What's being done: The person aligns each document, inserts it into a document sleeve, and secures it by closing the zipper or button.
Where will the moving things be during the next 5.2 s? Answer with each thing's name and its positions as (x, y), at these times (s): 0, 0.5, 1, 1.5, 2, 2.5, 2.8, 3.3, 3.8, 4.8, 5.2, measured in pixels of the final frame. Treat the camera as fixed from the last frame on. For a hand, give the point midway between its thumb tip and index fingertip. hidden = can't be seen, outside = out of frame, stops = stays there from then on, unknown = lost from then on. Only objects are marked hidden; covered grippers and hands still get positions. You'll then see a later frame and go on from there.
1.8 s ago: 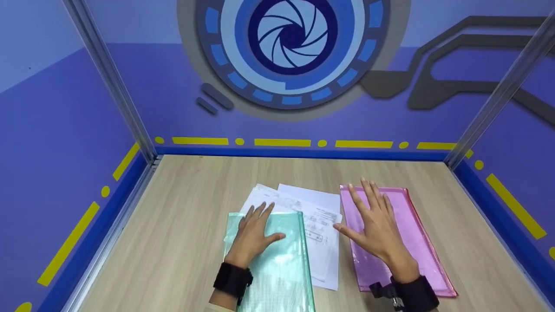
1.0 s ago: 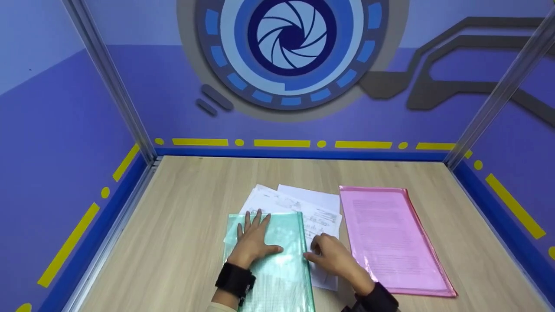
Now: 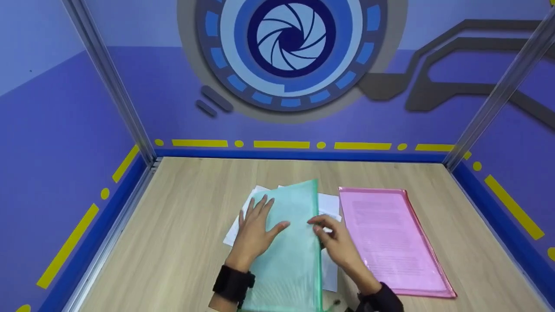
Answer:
green mesh zipper sleeve: (283, 247) (350, 206) (360, 218) (364, 220) (376, 233) (384, 243) (382, 241) (376, 242) (369, 239) (364, 239) (362, 238)
left hand: (285, 215) (302, 217) (303, 223) (310, 225) (326, 236) (332, 244) (327, 239) (323, 236) (316, 231) (313, 229) (312, 229)
right hand: (314, 226) (364, 203) (373, 207) (377, 206) (323, 233) (327, 240) (331, 238) (345, 228) (349, 229) (359, 224) (363, 223)

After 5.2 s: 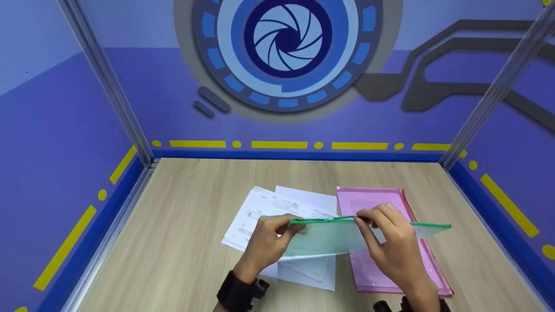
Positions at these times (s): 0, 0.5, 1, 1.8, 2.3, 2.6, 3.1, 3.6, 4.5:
green mesh zipper sleeve: (359, 237) (357, 236) (357, 235) (351, 234) (349, 234) (348, 234) (346, 233) (344, 232) (336, 230)
left hand: (309, 228) (308, 227) (306, 226) (301, 224) (300, 223) (298, 223) (295, 221) (292, 220) (283, 216)
right hand: (359, 221) (360, 218) (362, 220) (367, 217) (370, 216) (371, 216) (376, 212) (383, 209) (393, 206)

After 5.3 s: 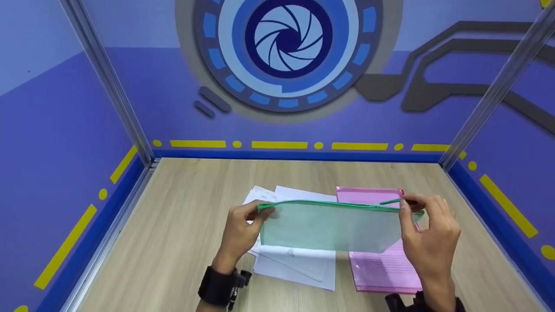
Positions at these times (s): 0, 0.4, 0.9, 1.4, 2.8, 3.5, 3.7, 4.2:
green mesh zipper sleeve: (333, 226) (330, 226) (328, 224) (322, 222) (324, 207) (347, 200) (357, 188) (327, 199)
left hand: (278, 212) (275, 211) (272, 210) (265, 207) (269, 206) (309, 231) (315, 242) (329, 246)
right hand: (407, 204) (408, 203) (415, 202) (426, 200) (378, 215) (373, 205) (370, 206) (335, 223)

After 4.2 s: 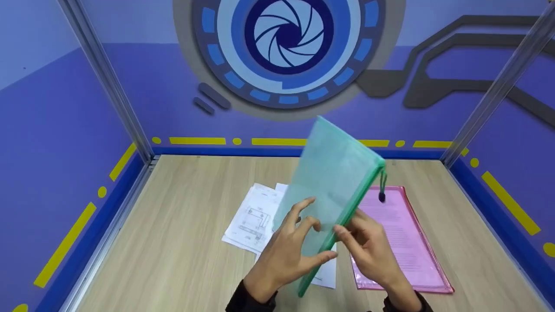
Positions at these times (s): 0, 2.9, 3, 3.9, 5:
green mesh zipper sleeve: (328, 198) (297, 251) (295, 249) (252, 232) (248, 230)
printed technical drawing sheets: (277, 231) (277, 231) (277, 231) (277, 231) (299, 241)
left hand: (330, 244) (338, 255) (326, 243) (260, 206) (255, 205)

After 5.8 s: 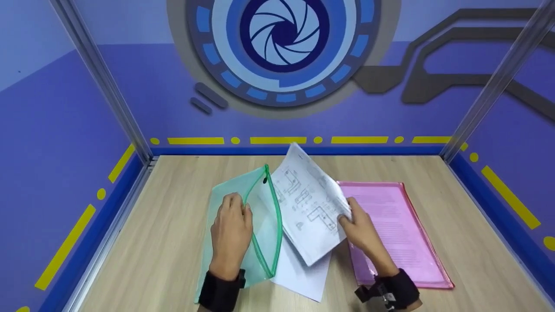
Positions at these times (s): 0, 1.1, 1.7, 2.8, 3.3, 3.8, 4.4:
printed technical drawing sheets: (307, 205) (295, 243) (295, 249) (305, 250) (314, 223) (335, 200) (331, 203)
left hand: (249, 206) (252, 210) (251, 211) (248, 213) (248, 213) (250, 209) (257, 214)
right hand: (341, 215) (322, 236) (311, 238) (325, 239) (342, 212) (369, 198) (365, 199)

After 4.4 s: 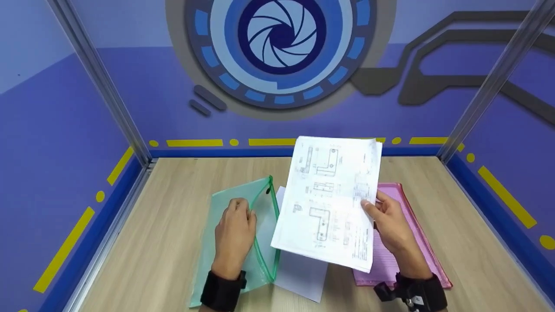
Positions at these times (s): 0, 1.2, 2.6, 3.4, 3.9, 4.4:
green mesh zipper sleeve: (238, 240) (242, 242) (239, 243) (246, 243) (246, 245) (255, 245)
printed technical drawing sheets: (329, 203) (322, 232) (328, 228) (322, 224) (309, 228) (301, 230)
left hand: (256, 215) (265, 216) (266, 216) (274, 222) (273, 219) (282, 219)
right hand: (362, 199) (344, 216) (350, 212) (345, 211) (334, 217) (326, 219)

